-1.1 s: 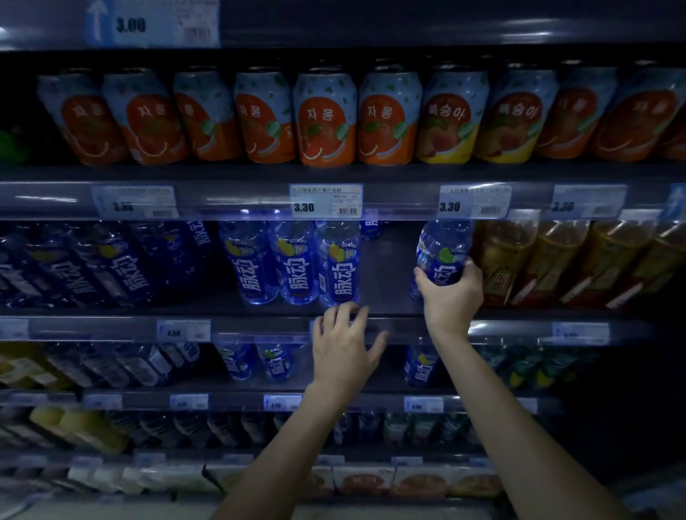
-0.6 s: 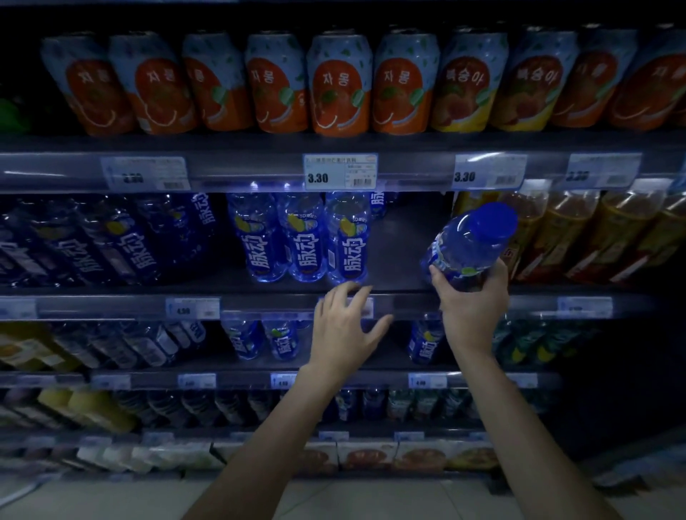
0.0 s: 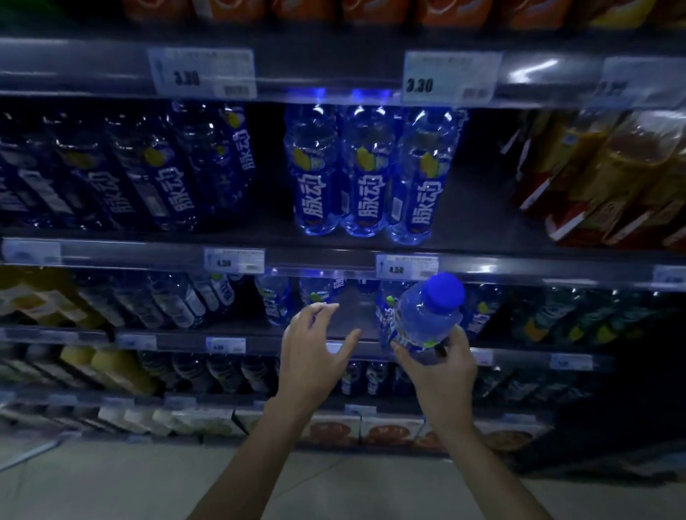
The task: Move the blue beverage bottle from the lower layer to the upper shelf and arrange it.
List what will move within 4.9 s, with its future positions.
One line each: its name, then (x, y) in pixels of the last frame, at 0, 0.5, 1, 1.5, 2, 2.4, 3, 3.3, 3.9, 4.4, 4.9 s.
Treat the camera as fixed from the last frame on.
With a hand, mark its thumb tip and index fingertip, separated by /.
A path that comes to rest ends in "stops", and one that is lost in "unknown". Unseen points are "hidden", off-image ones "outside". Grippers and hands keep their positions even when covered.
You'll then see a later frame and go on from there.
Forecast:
blue drink bottle with lime label: (426, 313) (360, 306) (359, 299) (360, 300) (353, 299) stops
left hand: (356, 328)/(337, 304) (294, 326)/(281, 310) (285, 307)/(256, 291) (282, 305)/(258, 286) (284, 303)/(259, 286) (287, 302)/(269, 295) (296, 309)/(279, 304) (295, 316)/(272, 306) (361, 359)/(348, 332) (359, 357)/(346, 329) (360, 359)/(353, 335)
right hand: (394, 344)/(424, 319) (341, 326)/(359, 312) (339, 311)/(369, 298) (343, 313)/(374, 302) (318, 321)/(336, 306) (310, 309)/(338, 299) (315, 317)/(338, 308) (330, 325)/(348, 316) (384, 314)/(416, 301) (378, 317)/(407, 302) (377, 318)/(407, 300)

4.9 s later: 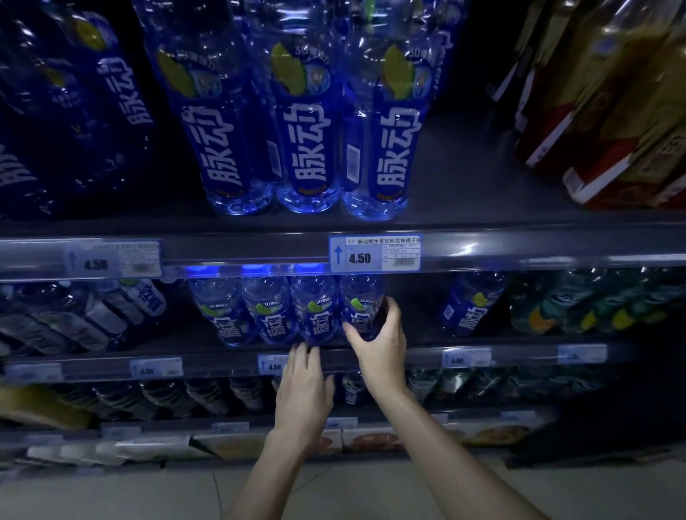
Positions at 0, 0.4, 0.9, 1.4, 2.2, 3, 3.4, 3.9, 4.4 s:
blue drink bottle with yellow fruit label: (472, 302) (472, 302) (470, 300) (478, 304) (503, 289) (488, 141) (477, 129) (468, 129) (467, 131)
left hand: (328, 374)/(318, 344) (397, 377)/(384, 347) (434, 364)/(402, 338) (436, 363)/(406, 339) (420, 319)/(394, 278) (390, 266)/(340, 202) (389, 252)/(340, 203) (390, 248)/(341, 209) (387, 245)/(340, 207)
right hand: (346, 322)/(382, 296) (427, 326)/(455, 314) (448, 311)/(484, 300) (456, 319)/(483, 309) (466, 337)/(513, 301) (468, 147)/(534, 118) (450, 133)/(509, 107) (441, 147)/(487, 117) (437, 154)/(486, 120)

